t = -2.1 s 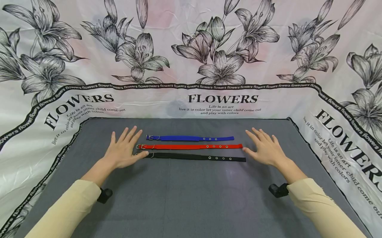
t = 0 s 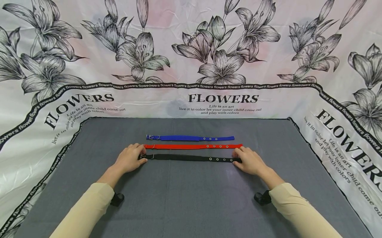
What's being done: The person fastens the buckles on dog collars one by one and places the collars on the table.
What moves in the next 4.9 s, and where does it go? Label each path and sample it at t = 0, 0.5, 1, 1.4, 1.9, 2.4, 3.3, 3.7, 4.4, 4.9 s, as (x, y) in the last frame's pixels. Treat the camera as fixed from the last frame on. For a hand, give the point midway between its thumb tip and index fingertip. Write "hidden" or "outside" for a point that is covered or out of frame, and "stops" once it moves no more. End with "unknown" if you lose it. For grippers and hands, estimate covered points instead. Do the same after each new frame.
black dog collar: (191, 157) (190, 158) (190, 153) (190, 150) (190, 150) (190, 150) (190, 164) (190, 174) (191, 182) (192, 184)
left hand: (150, 157) (149, 157) (148, 154) (146, 151) (148, 142) (150, 136) (151, 130) (161, 130) (179, 135) (186, 139)
right hand: (236, 160) (236, 159) (238, 152) (239, 150) (238, 143) (237, 138) (231, 132) (226, 135) (213, 138) (203, 144)

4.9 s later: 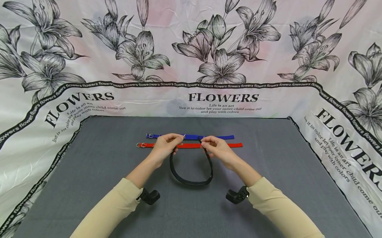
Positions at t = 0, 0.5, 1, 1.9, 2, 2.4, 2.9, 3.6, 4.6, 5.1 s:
left hand: (187, 138) (193, 142) (195, 146) (196, 143) (195, 142) (192, 141) (193, 141) (193, 141) (194, 143) (196, 152)
right hand: (204, 142) (198, 146) (197, 146) (198, 148) (198, 148) (198, 152) (199, 151) (196, 147) stops

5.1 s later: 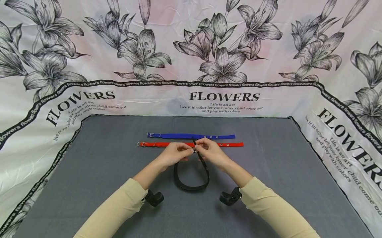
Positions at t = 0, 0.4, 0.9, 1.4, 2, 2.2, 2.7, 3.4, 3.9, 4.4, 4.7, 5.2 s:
left hand: (196, 151) (194, 148) (195, 145) (196, 144) (195, 144) (194, 144) (196, 145) (196, 146) (196, 148) (192, 144) (188, 140) (190, 142)
right hand: (198, 144) (199, 144) (199, 147) (200, 151) (199, 151) (198, 147) (199, 150) (199, 152) (197, 152) (197, 153) (197, 153) (196, 150)

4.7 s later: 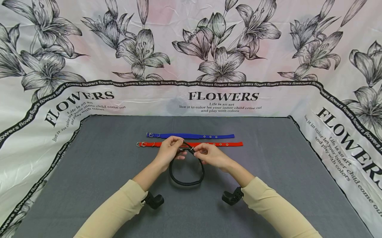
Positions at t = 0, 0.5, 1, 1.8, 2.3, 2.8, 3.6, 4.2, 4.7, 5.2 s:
left hand: (187, 140) (189, 141) (192, 146) (189, 142) (190, 143) (193, 150) stops

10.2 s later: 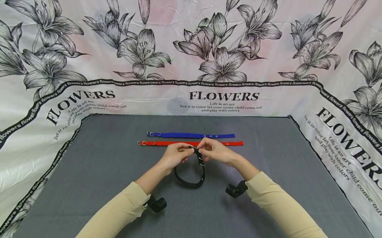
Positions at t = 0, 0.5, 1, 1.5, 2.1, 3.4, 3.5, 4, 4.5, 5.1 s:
black dog collar: (190, 185) (191, 185) (192, 185) (186, 178) (185, 176) (162, 179) (159, 180) (146, 185) (142, 186) (142, 190)
left hand: (197, 149) (197, 148) (197, 149) (189, 144) (183, 145) (154, 156) (151, 158) (139, 161) (137, 163) (134, 158)
right hand: (201, 150) (200, 150) (199, 151) (198, 151) (199, 154) (177, 156) (174, 157) (163, 162) (159, 165) (163, 161)

